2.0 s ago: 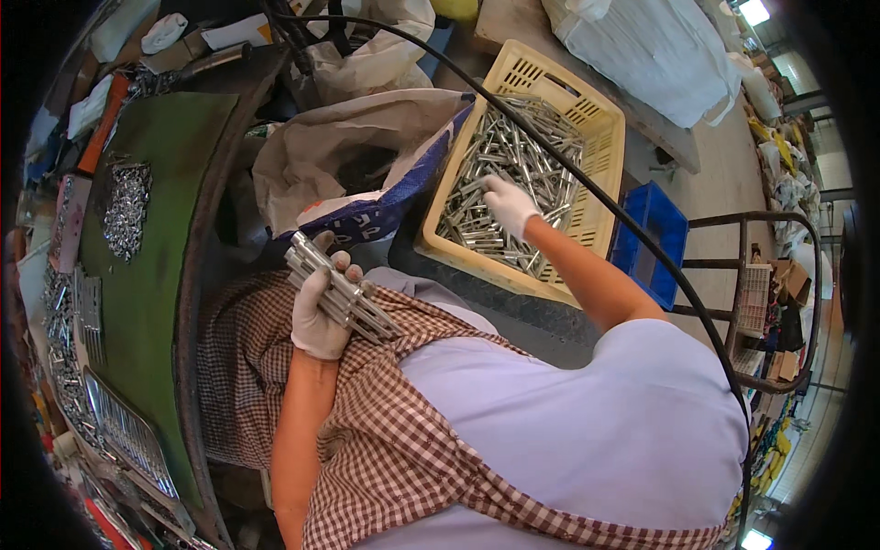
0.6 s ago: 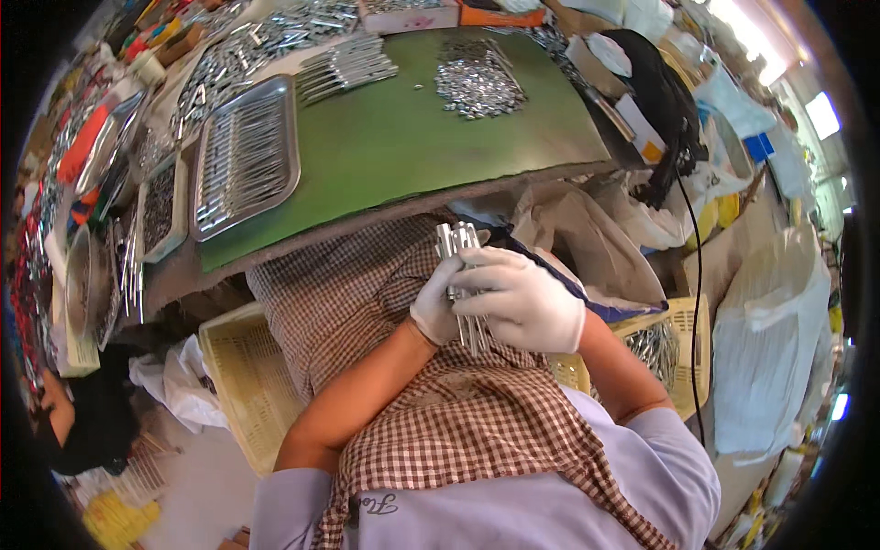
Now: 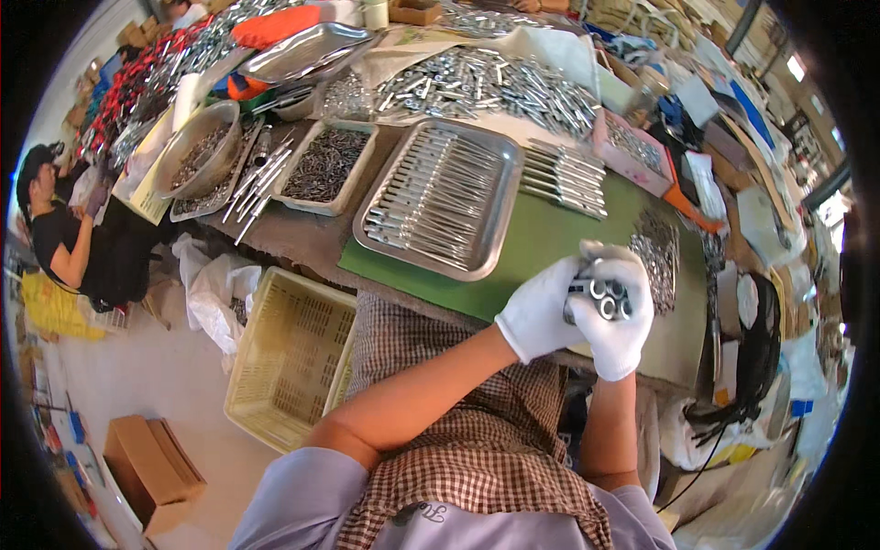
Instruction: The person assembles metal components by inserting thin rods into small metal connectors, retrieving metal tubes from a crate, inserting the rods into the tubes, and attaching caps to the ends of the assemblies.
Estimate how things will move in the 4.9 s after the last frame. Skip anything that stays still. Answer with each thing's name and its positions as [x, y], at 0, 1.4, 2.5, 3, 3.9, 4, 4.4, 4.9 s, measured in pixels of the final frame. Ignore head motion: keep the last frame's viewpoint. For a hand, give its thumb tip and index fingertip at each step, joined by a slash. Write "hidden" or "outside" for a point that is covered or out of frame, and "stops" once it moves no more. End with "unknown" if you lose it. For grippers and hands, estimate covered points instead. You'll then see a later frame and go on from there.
bundle of metal tubes: [600, 297] [442, 302] [448, 315] [457, 312] [452, 305] [445, 302] [440, 298] [434, 297]
thin rod with metal connector: hidden hidden [391, 225] [399, 244] hidden hidden hidden hidden
thin rod with metal connector: hidden hidden hidden hidden hidden hidden [415, 188] [477, 131]
left hand: [600, 313]/[591, 265] [385, 278]/[412, 281] [418, 283]/[442, 266] [428, 289]/[446, 272] [431, 293]/[433, 289] [414, 282]/[425, 284] [389, 272]/[411, 276] [378, 272]/[408, 273]
right hand: [572, 299]/[597, 271] [411, 191]/[412, 163] [409, 246]/[345, 195] [418, 255]/[370, 215] [417, 223]/[412, 196] [411, 221]/[407, 198] [416, 200]/[411, 182] [470, 141]/[467, 82]

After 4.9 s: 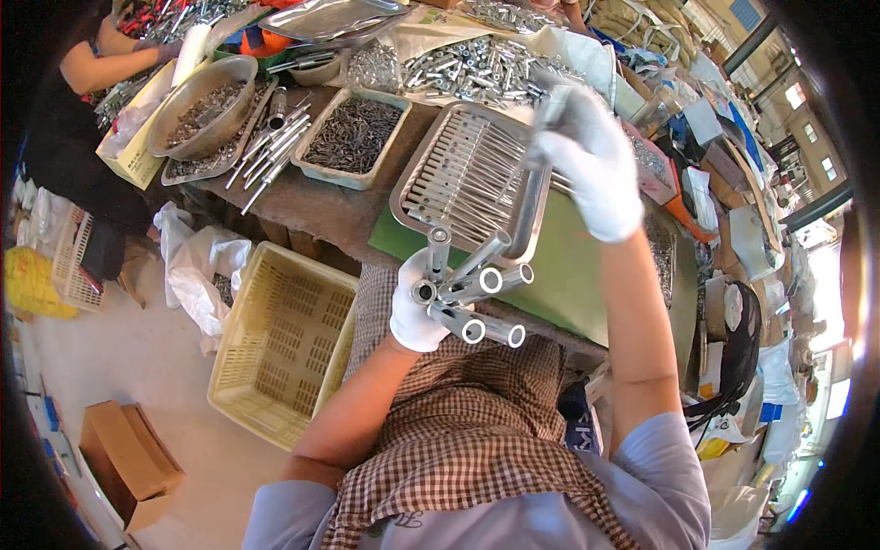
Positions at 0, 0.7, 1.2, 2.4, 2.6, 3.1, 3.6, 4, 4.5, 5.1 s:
bundle of metal tubes: [461, 286] [446, 295] [441, 299] [448, 290] [449, 290] [450, 289] [452, 287] [458, 283] [438, 288] [417, 285]
thin rod with metal connector: [542, 131] [511, 214] [496, 223] hidden hidden hidden hidden hidden hidden hidden
thin rod with metal connector: hidden hidden hidden [587, 169] [533, 223] [507, 245] [493, 262] hidden hidden hidden
thin rod with metal connector: hidden hidden hidden hidden hidden hidden hidden hidden [576, 163] [609, 206]
left hand: [402, 258]/[434, 260] [419, 265]/[428, 272] [436, 275]/[441, 283] [405, 263]/[427, 261] [418, 274]/[427, 256] [428, 270]/[436, 258] [441, 264]/[441, 256] [427, 262]/[445, 261] [441, 280]/[428, 252] [426, 269]/[421, 251]
right hand: [538, 140]/[535, 80] [506, 239]/[492, 172] [496, 252]/[478, 194] [590, 173]/[586, 98] [512, 257]/[511, 194] [503, 261]/[489, 229] [493, 276]/[474, 239] [453, 249]/[421, 215] [614, 150]/[590, 124] [644, 198]/[635, 173]

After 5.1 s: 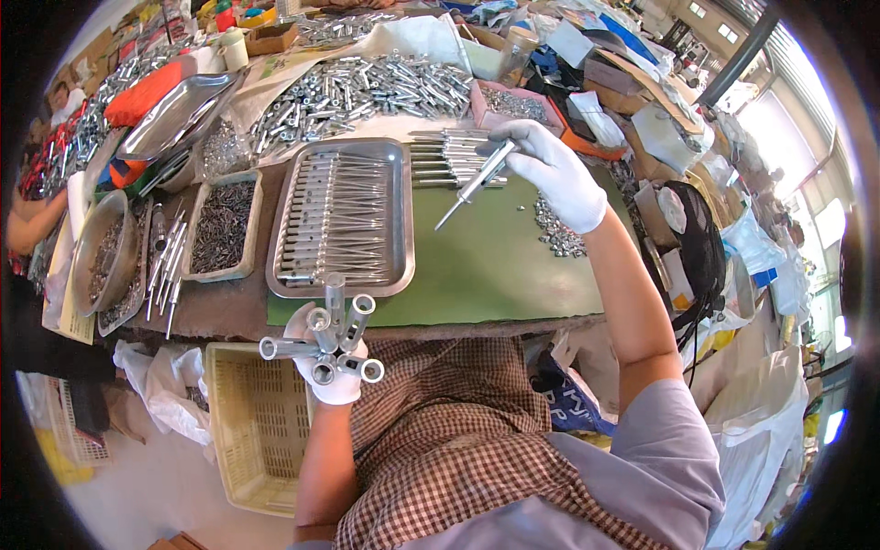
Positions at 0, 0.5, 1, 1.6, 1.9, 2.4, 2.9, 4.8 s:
bundle of metal tubes: [327, 340] [325, 338] [326, 338] [325, 339] [322, 338] [327, 346] [362, 341] [352, 349]
thin rod with metal connector: [476, 183] [485, 204] [495, 187] [502, 177] [506, 159] [471, 194] [307, 264] [371, 308]
left hand: [330, 321]/[317, 308] [325, 322]/[322, 312] [333, 318]/[317, 310] [325, 316]/[321, 309] [305, 324]/[308, 322] [316, 334]/[318, 325] [318, 327]/[330, 333] [318, 334]/[330, 322]
right hand: [509, 158]/[491, 135] [498, 184]/[486, 160] [524, 162]/[510, 138] [533, 144]/[525, 112] [537, 123]/[523, 96] [505, 190]/[507, 176] [327, 271]/[314, 254] [382, 332]/[353, 305]

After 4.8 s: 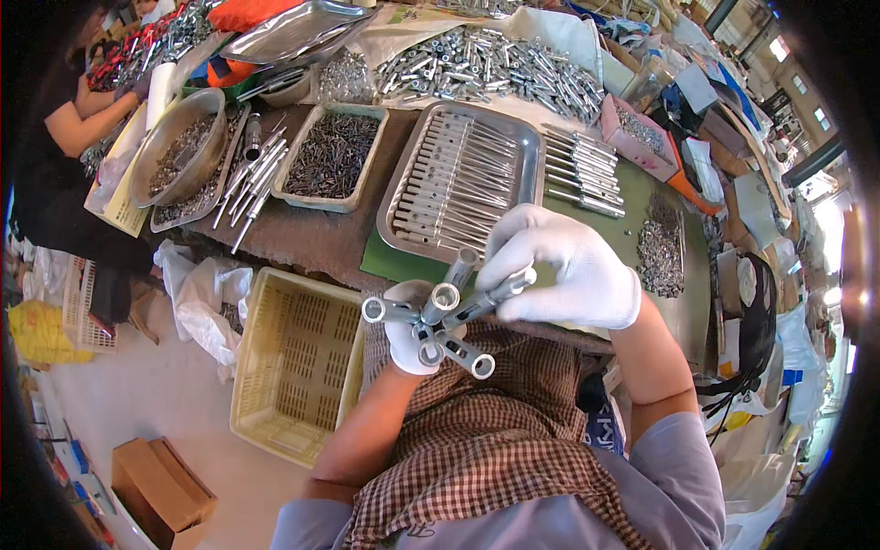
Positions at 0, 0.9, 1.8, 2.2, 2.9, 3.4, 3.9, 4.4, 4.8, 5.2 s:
bundle of metal tubes: [437, 319] [441, 306] [403, 306] [473, 299] [496, 301] [496, 307] [497, 295] [491, 287] [477, 281] [462, 279]
thin rod with metal connector: hidden [456, 185] [581, 248] [613, 189] [494, 277] [485, 288] hidden hidden hidden hidden
thin rod with metal connector: hidden hidden hidden hidden hidden hidden hidden [439, 187] [528, 136] [502, 267]
left hand: [408, 293]/[422, 285] [401, 279]/[418, 281] [381, 279]/[382, 285] [469, 307]/[446, 282] [491, 307]/[462, 279] [493, 308]/[465, 281] [486, 313]/[457, 279] [487, 311]/[453, 276] [481, 302]/[446, 269] [474, 279]/[450, 244]
right hand: [507, 316]/[489, 281] [475, 190]/[481, 187] [590, 258]/[586, 242] [612, 212]/[617, 153] [503, 285]/[466, 251] [496, 291]/[462, 267] [462, 195]/[449, 176] [450, 197]/[447, 179] [527, 141]/[521, 91] [500, 292]/[492, 239]

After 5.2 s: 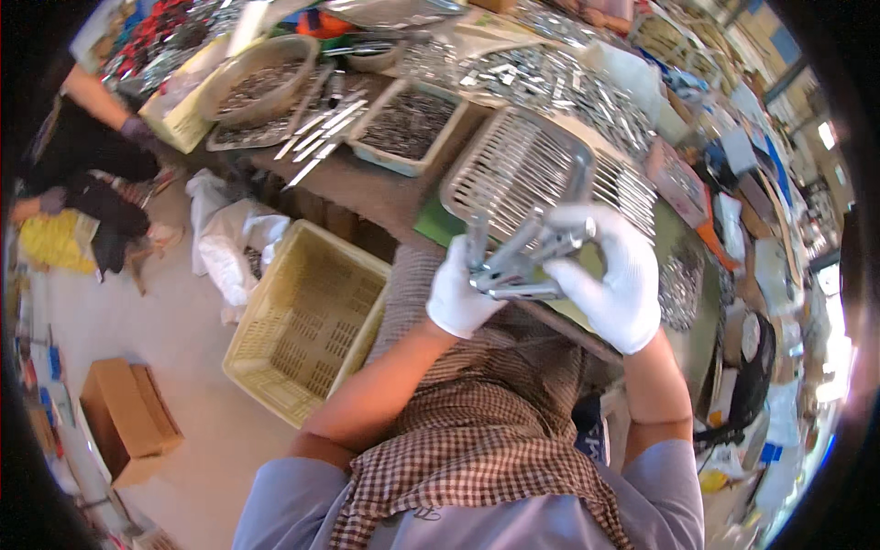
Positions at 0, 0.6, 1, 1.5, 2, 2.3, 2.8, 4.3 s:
bundle of metal tubes: [506, 264] [522, 260] [508, 273] [505, 267] [492, 248] [495, 248] [494, 246] [520, 264]
thin rod with metal connector: [561, 242] [547, 265] hidden hidden hidden hidden hidden hidden
thin rod with metal connector: hidden hidden hidden [509, 166] [658, 194] [589, 237] [574, 239] hidden
left hand: [519, 264]/[501, 232] [529, 282]/[495, 245] [516, 298]/[486, 257] [490, 271]/[478, 250] [504, 279]/[476, 234] [509, 277]/[476, 234] [502, 279]/[474, 237] [536, 280]/[521, 250]
right hand: [553, 265]/[560, 216] [546, 278]/[541, 247] [548, 172]/[544, 161] [511, 178]/[514, 171] [657, 191]/[654, 147] [574, 256]/[580, 219] [561, 256]/[567, 224] [537, 336]/[608, 209]

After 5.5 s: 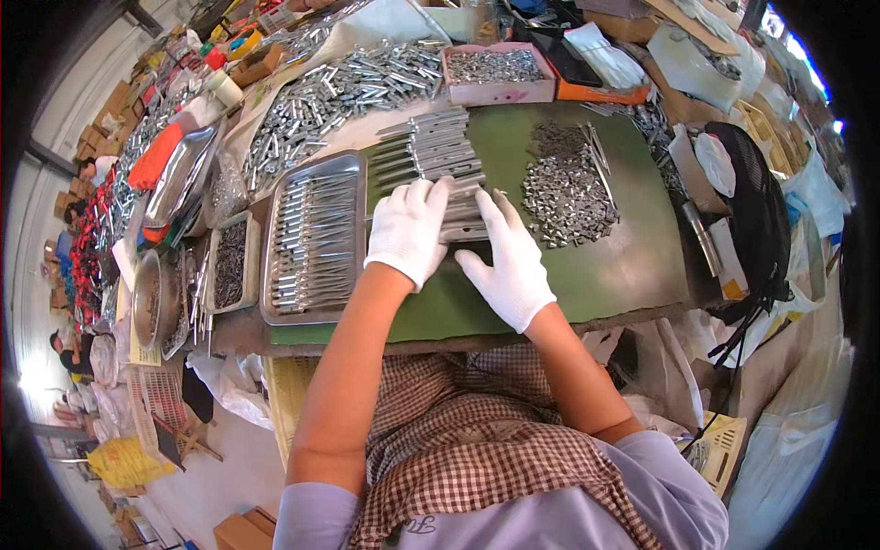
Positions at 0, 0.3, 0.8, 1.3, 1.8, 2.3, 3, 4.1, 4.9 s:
metal tube and rod assembly: hidden hidden hidden [492, 261] [487, 259] [471, 278] [499, 294] [486, 303] [498, 301]
slim metal hand tool: hidden hidden hidden hidden [605, 165] [561, 284] [556, 280] [546, 286] [599, 243]
left hand: [435, 238]/[444, 183] [452, 258]/[441, 190] [475, 256]/[478, 229] [486, 274]/[487, 262] [481, 277]/[474, 262] [467, 294]/[476, 262] [491, 305]/[511, 282] [505, 304]/[511, 292] [505, 305]/[510, 295]
right hand: [464, 256]/[485, 193] [467, 260]/[491, 195] [459, 264]/[486, 201] [527, 97]/[535, 76] [577, 164]/[576, 158] [543, 283]/[532, 283] [535, 286]/[539, 283] [535, 296]/[544, 284] [586, 246]/[593, 239]

